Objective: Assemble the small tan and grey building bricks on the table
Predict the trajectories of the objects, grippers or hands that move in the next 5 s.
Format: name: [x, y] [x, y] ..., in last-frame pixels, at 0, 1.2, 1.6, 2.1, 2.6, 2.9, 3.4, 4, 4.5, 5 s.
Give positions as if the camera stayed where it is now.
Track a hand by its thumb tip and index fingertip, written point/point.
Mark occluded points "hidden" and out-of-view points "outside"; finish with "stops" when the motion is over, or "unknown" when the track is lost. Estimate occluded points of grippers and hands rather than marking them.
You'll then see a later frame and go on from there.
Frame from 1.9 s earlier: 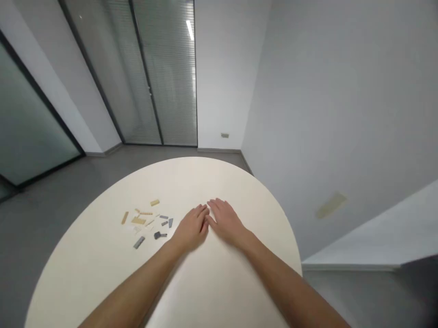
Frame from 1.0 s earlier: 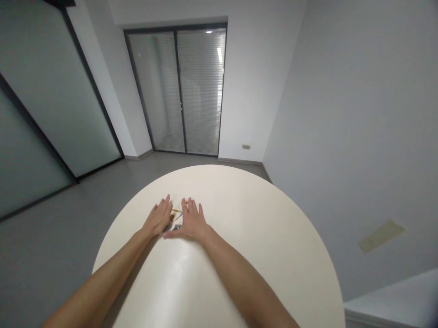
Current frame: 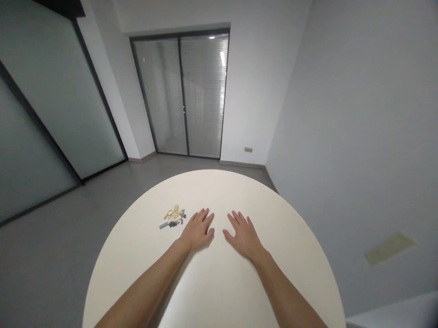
left hand: [212, 230]/[213, 215] [210, 234]/[213, 219] [201, 221]/[203, 214] [172, 214]/[171, 208] [169, 214]/[172, 213] [170, 214]/[172, 211] [202, 221]/[202, 221] [211, 224]/[212, 226] [212, 226]/[214, 225] [211, 228]/[213, 228]

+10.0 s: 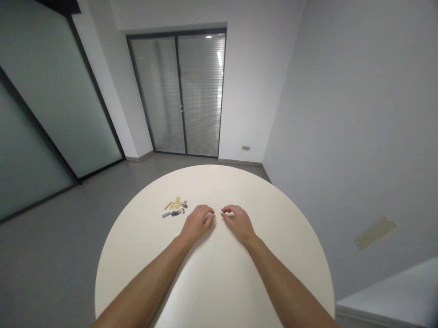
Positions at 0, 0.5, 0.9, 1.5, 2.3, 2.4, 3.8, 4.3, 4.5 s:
small white brick: [221, 212] [233, 208] [239, 205] [240, 201] stops
left hand: [212, 216]/[215, 214] [214, 222]/[216, 215] [213, 223]/[216, 215] [213, 223]/[216, 215] [213, 222]/[215, 214] [213, 221]/[215, 213] [181, 205]/[182, 206] [185, 204]/[186, 205] [203, 209]/[204, 211]
right hand: [223, 214]/[222, 212] [235, 209]/[235, 208] [240, 205]/[240, 205] [243, 201]/[242, 201] [239, 205]/[239, 200] [234, 207]/[234, 203] [226, 216]/[223, 210] stops

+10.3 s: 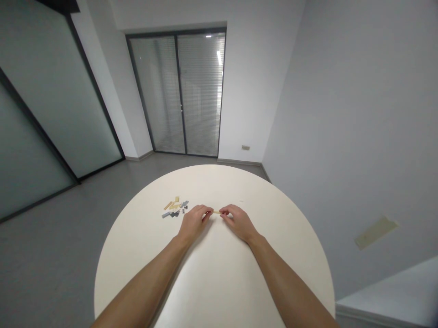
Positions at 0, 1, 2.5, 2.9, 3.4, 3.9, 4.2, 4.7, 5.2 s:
long thin tan brick: [216, 211] [221, 208] [221, 196] stops
left hand: [210, 214]/[213, 213] [210, 219]/[213, 216] [208, 215]/[210, 214] [184, 205]/[184, 202] [181, 210]/[181, 209] [179, 211]/[181, 207] [177, 209]/[179, 208] [179, 207]/[183, 205] [211, 214]/[213, 210]
right hand: [223, 215]/[220, 213] [227, 209]/[224, 210] [217, 208]/[222, 198] [224, 217]/[224, 207] [224, 218]/[224, 208] [225, 218]/[224, 208] [225, 218]/[224, 208] [225, 218]/[224, 208] [220, 218]/[216, 212]

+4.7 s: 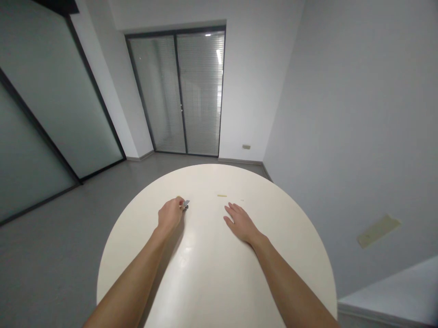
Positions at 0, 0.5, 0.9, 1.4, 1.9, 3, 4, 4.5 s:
left hand: [180, 207]/[184, 205] [212, 214]/[214, 210] stops
right hand: [226, 218]/[225, 207] [222, 217]/[217, 211] [220, 219]/[218, 214] stops

